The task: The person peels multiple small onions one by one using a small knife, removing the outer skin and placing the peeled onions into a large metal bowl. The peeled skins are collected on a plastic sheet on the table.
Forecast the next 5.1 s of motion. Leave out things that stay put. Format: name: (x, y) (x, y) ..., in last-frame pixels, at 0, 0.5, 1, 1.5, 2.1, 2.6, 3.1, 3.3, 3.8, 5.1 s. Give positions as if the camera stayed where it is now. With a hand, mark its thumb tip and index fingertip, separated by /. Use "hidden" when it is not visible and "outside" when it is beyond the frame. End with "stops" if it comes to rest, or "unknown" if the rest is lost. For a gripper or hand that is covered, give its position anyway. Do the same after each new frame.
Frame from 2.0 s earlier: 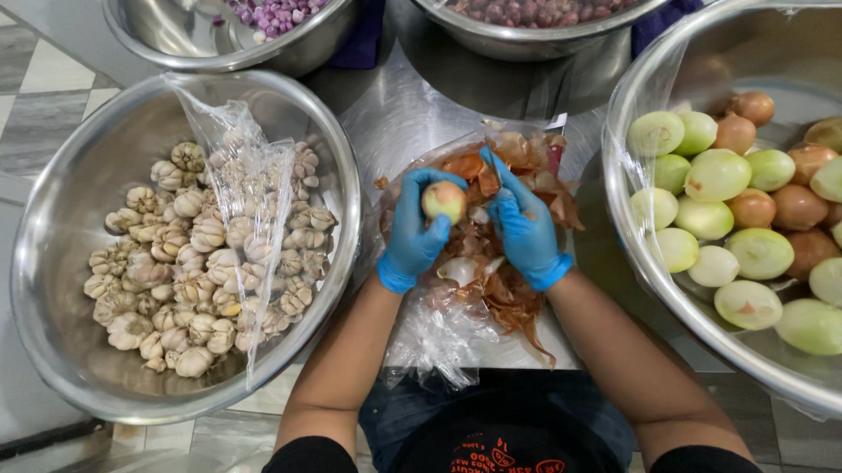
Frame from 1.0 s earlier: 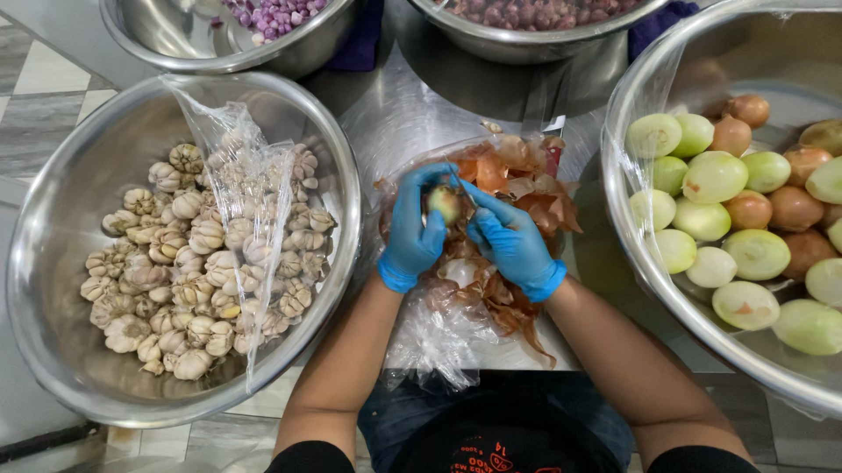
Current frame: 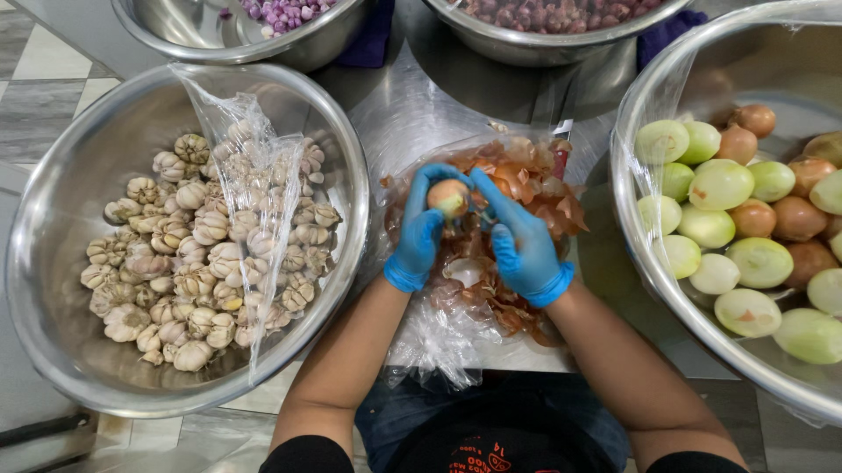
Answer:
small yellow onion: (447, 198) (450, 205) (457, 215) (448, 220) (446, 201) (450, 210) (448, 207) (445, 207) (443, 191) (466, 203)
small paring knife: (483, 213) (469, 223) (469, 230) (465, 238) (486, 212) (475, 232) (472, 226) (471, 220) (480, 210) (489, 209)
left hand: (441, 208)/(452, 172) (458, 217)/(455, 183) (464, 232)/(463, 203) (457, 226)/(451, 200) (452, 217)/(451, 179) (463, 232)/(461, 191) (453, 228)/(459, 190) (450, 225)/(458, 191) (453, 204)/(455, 173) (472, 227)/(479, 192)
right hand: (494, 226)/(487, 179) (476, 229)/(475, 180) (463, 231)/(479, 182) (457, 240)/(468, 190) (495, 219)/(491, 169) (480, 239)/(472, 183) (473, 231)/(467, 186) (472, 226)/(465, 186) (486, 220)/(488, 168) (494, 215)/(486, 170)

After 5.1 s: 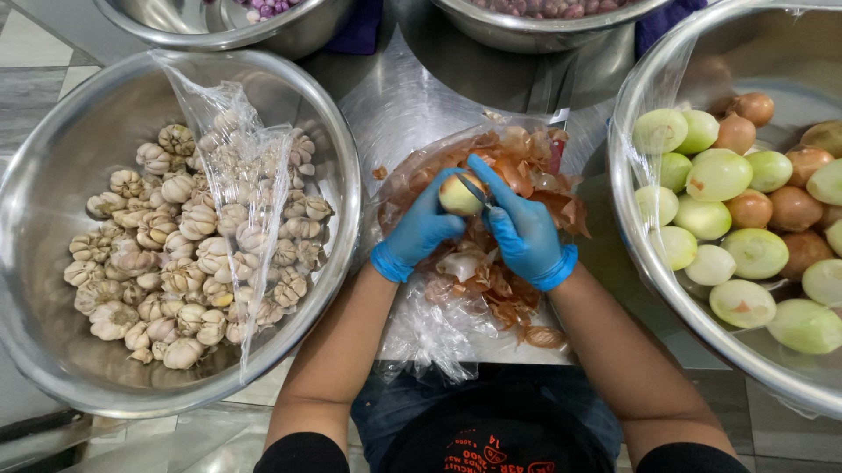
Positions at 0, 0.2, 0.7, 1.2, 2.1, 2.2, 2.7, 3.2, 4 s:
small yellow onion: (460, 194) (451, 190) (451, 194) (449, 181) (452, 189) (451, 190) (443, 182) (447, 186) (464, 201)
small paring knife: (484, 201) (473, 208) (483, 195) (473, 203) (488, 189) (493, 182) (464, 215) (474, 191) (525, 194)
left hand: (467, 219)/(475, 183) (466, 203)/(459, 176) (462, 207)/(459, 177) (459, 196)/(454, 157) (449, 206)/(460, 162) (448, 203)/(460, 161) (450, 193)/(451, 158) (445, 195)/(456, 163) (464, 210)/(471, 173)
right hand: (489, 206)/(481, 160) (477, 214)/(475, 162) (485, 202)/(481, 164) (480, 211)/(483, 159) (490, 196)/(478, 167) (495, 192)/(486, 162) (473, 221)/(473, 166) (479, 201)/(479, 161) (504, 192)/(509, 192)

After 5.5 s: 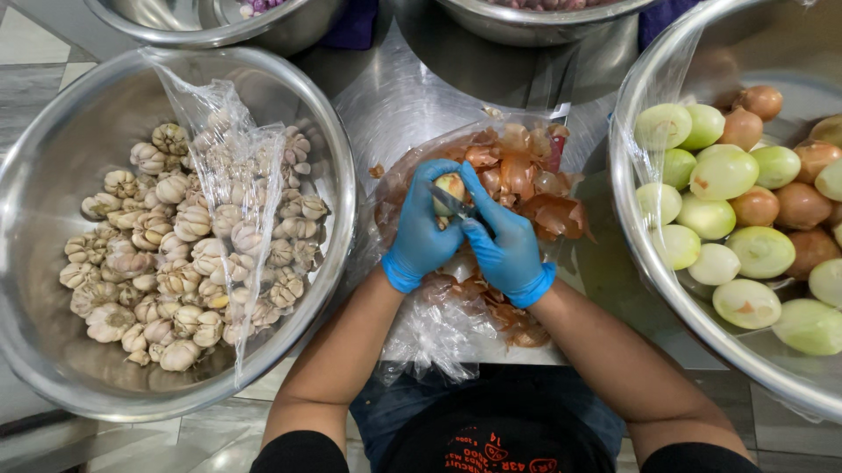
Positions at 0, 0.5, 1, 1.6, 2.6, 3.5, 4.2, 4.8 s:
small yellow onion: (449, 193) (460, 192) (457, 196) (448, 184) (454, 188) (454, 185) (466, 189) (475, 217)
small paring knife: (462, 213) (485, 181) (497, 170) (467, 214) (476, 193) (473, 202) (514, 197) (520, 194)
left hand: (465, 216)/(454, 171) (462, 211)/(462, 163) (451, 217)/(461, 168) (464, 208)/(438, 163) (473, 213)/(446, 171) (471, 211)/(444, 169) (476, 218)/(459, 170) (472, 233)/(475, 191)
right hand: (461, 220)/(470, 169) (490, 196)/(483, 167) (507, 180)/(487, 194) (470, 219)/(481, 161) (480, 202)/(479, 162) (478, 208)/(478, 160) (484, 206)/(497, 191) (507, 187)/(508, 182)

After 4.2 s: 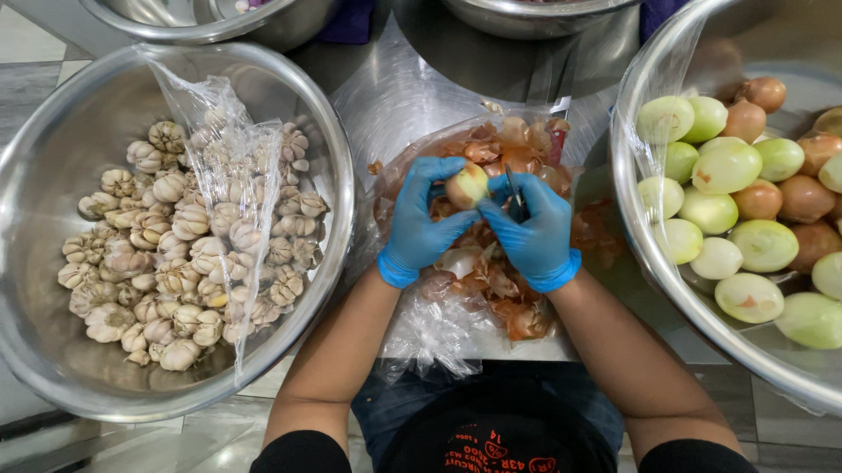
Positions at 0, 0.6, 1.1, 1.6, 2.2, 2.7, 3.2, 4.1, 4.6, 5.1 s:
small yellow onion: (466, 185) (475, 213) (468, 190) (472, 202) (448, 190) (449, 201) (444, 204) (436, 197) stops
small paring knife: (514, 193) (520, 190) (505, 196) (527, 180) (523, 183) (494, 206) (522, 166) (456, 207) (470, 197) (465, 212)
left hand: (476, 214)/(458, 166) (472, 230)/(475, 187) (475, 212)/(465, 171) (475, 225)/(476, 177) (438, 200)/(457, 158) (483, 214)/(456, 181) (421, 179)/(443, 180) (419, 184)/(437, 174) (422, 184)/(437, 168) (432, 198)/(436, 172)
right hand: (484, 202)/(497, 187) (508, 183)/(508, 178) (489, 201)/(496, 189) (511, 183)/(517, 181) (515, 198)/(507, 166) (476, 210)/(483, 200) (488, 186)/(488, 183) (464, 219)/(454, 180) (475, 214)/(471, 165) (470, 220)/(486, 188)

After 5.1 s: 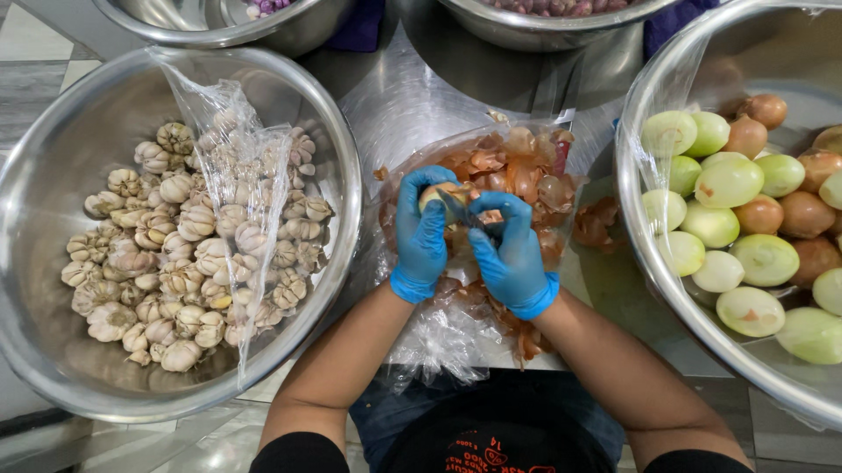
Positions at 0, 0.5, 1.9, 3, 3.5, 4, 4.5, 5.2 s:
small yellow onion: (439, 202) (444, 202) (440, 205) (451, 210) (466, 209) (458, 194) (480, 210) (457, 184)
small paring knife: (468, 219) (467, 206) (467, 210) (481, 204) (530, 165) (492, 222) (531, 205) (517, 198)
left hand: (436, 205)/(440, 179) (435, 194)/(448, 177) (460, 202)/(445, 184) (473, 219)/(453, 195) (474, 199)/(473, 191) (436, 178)/(469, 167) (493, 236)/(491, 183) (463, 206)/(458, 155)
right hand: (474, 227)/(489, 196) (477, 223)/(472, 195) (473, 227)/(478, 206) (481, 214)/(480, 209) (534, 189)/(516, 191) (467, 231)/(483, 171) (512, 200)/(512, 196) (513, 203)/(514, 154)

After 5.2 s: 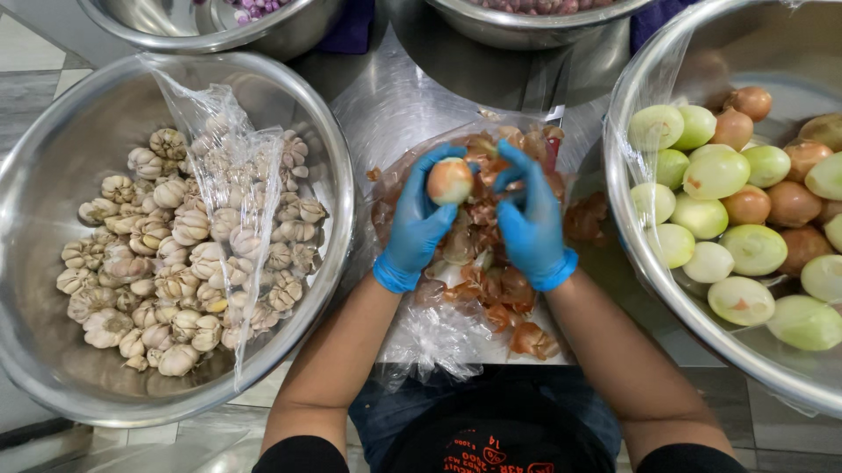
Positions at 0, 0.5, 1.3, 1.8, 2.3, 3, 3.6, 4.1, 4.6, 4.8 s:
small yellow onion: (450, 183) (462, 187) (459, 191) (456, 194) (447, 190) (465, 198) (455, 191) (454, 200) stops
small paring knife: (510, 196) (470, 214) (497, 175) (481, 195) (508, 171) (531, 199) (522, 199) (496, 210) (520, 191) (538, 178)
left hand: (457, 204)/(450, 154) (477, 215)/(456, 166) (464, 214)/(455, 163) (474, 216)/(460, 164) (444, 205)/(452, 165) (479, 220)/(465, 177) (430, 182)/(455, 163) (481, 216)/(457, 180) (483, 225)/(468, 186) (447, 199)/(461, 179)
right hand: (506, 200)/(506, 152) (481, 214)/(493, 155) (508, 193)/(484, 165) (480, 209)/(478, 167) (510, 183)/(501, 152) (493, 203)/(493, 181) (490, 199)/(493, 175) (474, 221)/(477, 195) (484, 209)/(486, 200) (501, 199)/(499, 188)

